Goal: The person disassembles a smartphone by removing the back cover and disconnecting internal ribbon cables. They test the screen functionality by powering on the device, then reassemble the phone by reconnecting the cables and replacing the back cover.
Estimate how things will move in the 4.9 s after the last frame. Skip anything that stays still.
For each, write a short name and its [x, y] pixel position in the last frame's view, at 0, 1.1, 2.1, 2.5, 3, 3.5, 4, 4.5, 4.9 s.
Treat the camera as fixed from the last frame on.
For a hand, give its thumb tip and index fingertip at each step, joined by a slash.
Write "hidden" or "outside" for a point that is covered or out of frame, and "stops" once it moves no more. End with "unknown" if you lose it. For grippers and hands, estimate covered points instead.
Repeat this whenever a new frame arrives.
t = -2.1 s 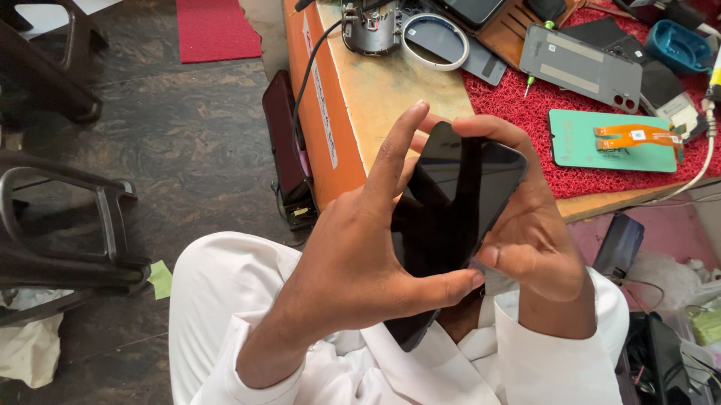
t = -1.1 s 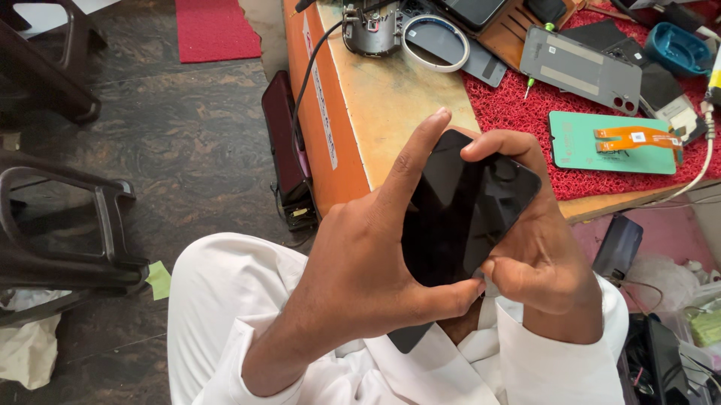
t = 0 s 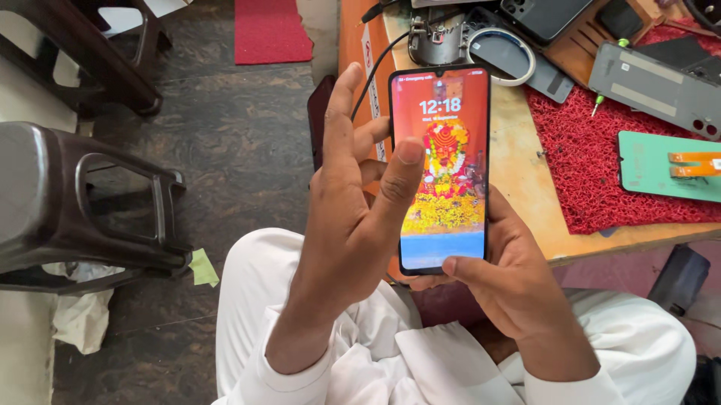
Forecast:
black smartphone with colorful wallpaper: [440, 171] [455, 166] [453, 171] [453, 172] [453, 171] [450, 170] [451, 170] [452, 177] [449, 176]
left hand: [413, 147]/[349, 65] [423, 158]/[371, 78] [413, 160]/[372, 87] [415, 159]/[379, 87] [414, 157]/[383, 88] [409, 153]/[381, 86] [410, 154]/[382, 87] [407, 156]/[386, 86] [370, 118]/[425, 94]
right hand: [446, 251]/[450, 175] [463, 245]/[461, 178] [459, 239]/[451, 189] [507, 212]/[454, 187] [453, 236]/[450, 193] [455, 253]/[453, 188] [463, 238]/[451, 190] [475, 240]/[450, 196] [460, 248]/[451, 197]

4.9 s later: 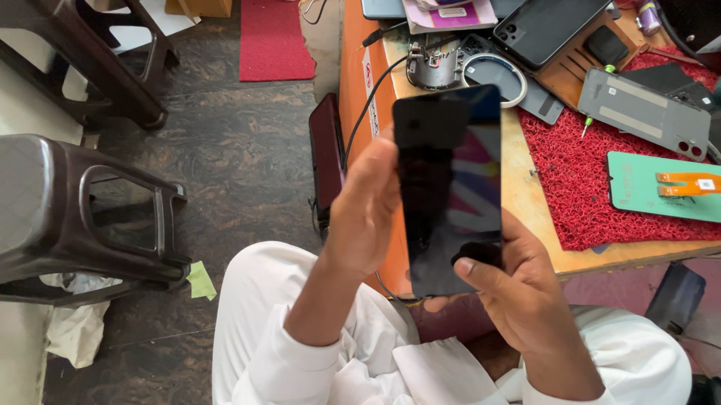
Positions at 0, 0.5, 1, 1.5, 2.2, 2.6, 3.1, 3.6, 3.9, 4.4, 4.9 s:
black smartphone with colorful wallpaper: [452, 194] [428, 203] [424, 208] [425, 212] [429, 212] [429, 212] stops
left hand: [378, 138]/[429, 116] [346, 134]/[451, 139] [332, 139]/[464, 141] [332, 147]/[468, 145] [334, 149]/[477, 157] [336, 145]/[479, 142] [336, 146]/[472, 138] [338, 141]/[467, 126] [338, 140]/[466, 131] [340, 144]/[470, 130] [345, 143]/[467, 130]
right hand: [462, 264]/[454, 214] [480, 255]/[439, 222] [462, 277]/[446, 220] [458, 291]/[442, 239] [453, 284]/[444, 226] [451, 287]/[445, 228] [461, 265]/[441, 228] [453, 284]/[446, 224] [464, 254]/[438, 222] [478, 241]/[443, 223] [475, 248]/[444, 229]

